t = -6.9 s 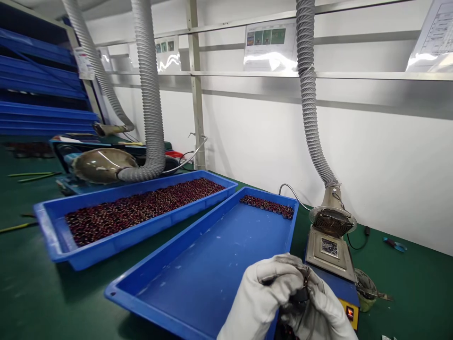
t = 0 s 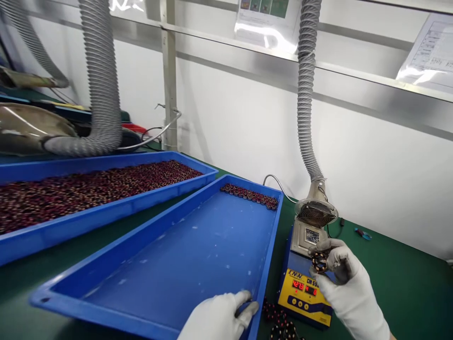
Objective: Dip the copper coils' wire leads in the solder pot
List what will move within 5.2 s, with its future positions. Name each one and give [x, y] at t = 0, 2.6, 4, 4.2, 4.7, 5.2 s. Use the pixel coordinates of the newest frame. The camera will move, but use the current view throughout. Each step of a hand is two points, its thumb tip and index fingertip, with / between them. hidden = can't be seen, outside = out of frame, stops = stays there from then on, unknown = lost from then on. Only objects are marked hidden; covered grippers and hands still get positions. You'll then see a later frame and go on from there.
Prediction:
copper-wound ring coil: hidden hidden [327, 266] [322, 268] [309, 274] [312, 285]
left hand: [252, 301]/[252, 302] [264, 339]/outside [316, 281]/[325, 267] [309, 281]/[314, 249] [300, 279]/[307, 263] [299, 287]/[316, 269]
right hand: [317, 268]/[329, 272] [222, 248]/[237, 219] [341, 272]/[328, 254] [330, 272]/[321, 257] [321, 273]/[311, 256] [320, 297]/[316, 277]

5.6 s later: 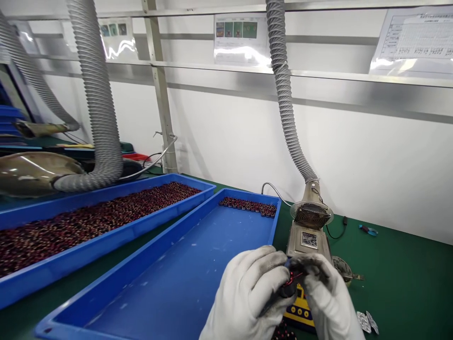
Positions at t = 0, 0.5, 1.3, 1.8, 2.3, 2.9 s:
copper-wound ring coil: [289, 282] [287, 281] [276, 290] [278, 291] [285, 279] [283, 286]
left hand: [282, 288]/[287, 275] [282, 289]/[292, 272] [262, 272]/[269, 273] [250, 271]/[255, 267] [256, 273]/[262, 274] [271, 278]/[274, 259]
right hand: [304, 274]/[298, 263] [287, 282]/[288, 263] [283, 287]/[277, 275] [287, 292]/[278, 279] [278, 287]/[289, 274] [283, 290]/[286, 298]

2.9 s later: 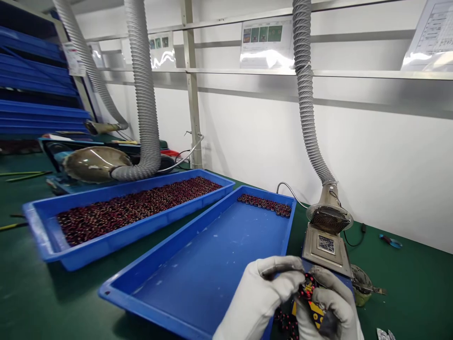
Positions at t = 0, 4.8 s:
copper-wound ring coil: [306, 286] [324, 243]
right hand: [305, 289]/[310, 298] [330, 243]/[323, 243]

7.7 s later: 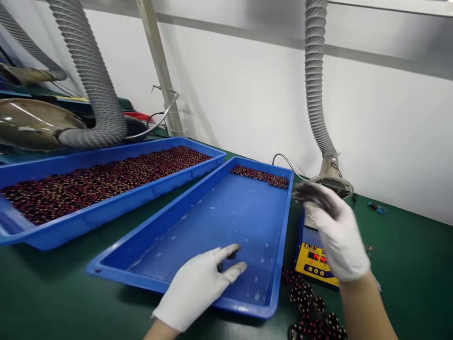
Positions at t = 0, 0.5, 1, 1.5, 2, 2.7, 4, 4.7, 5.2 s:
copper-wound ring coil: hidden hidden [333, 237] [339, 247] [337, 253] [322, 249] [326, 247] [325, 253] [325, 252]
left hand: [241, 261]/[240, 249] [283, 273]/[290, 267] [319, 247]/[330, 236] [331, 255]/[330, 223] [329, 260]/[333, 247] [298, 232]/[309, 235] [318, 256]/[328, 247] [320, 257]/[322, 248] [329, 270]/[330, 245]
right hand: [302, 207]/[301, 186] [418, 263]/[403, 248] [349, 232]/[338, 224] [356, 241]/[342, 237] [356, 241]/[348, 242] [330, 252]/[318, 236] [325, 253]/[315, 236] [335, 255]/[321, 240] [342, 255]/[320, 234]

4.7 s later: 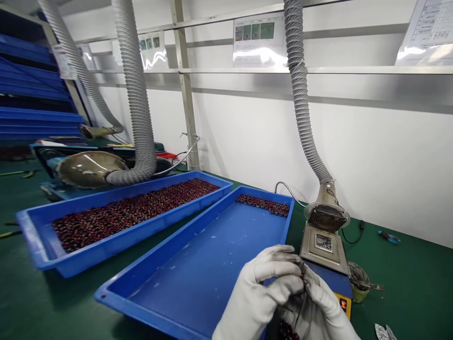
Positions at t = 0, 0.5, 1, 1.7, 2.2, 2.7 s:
left hand: [297, 287]/[299, 276] [305, 302]/[306, 274] [285, 290]/[295, 271] [289, 287]/[296, 290] [284, 285]/[296, 289] [288, 269]/[290, 263]
right hand: [306, 283]/[298, 268] [312, 283]/[298, 262] [307, 282]/[299, 266] [304, 287]/[303, 277] [300, 280]/[306, 272] [296, 290]/[303, 300]

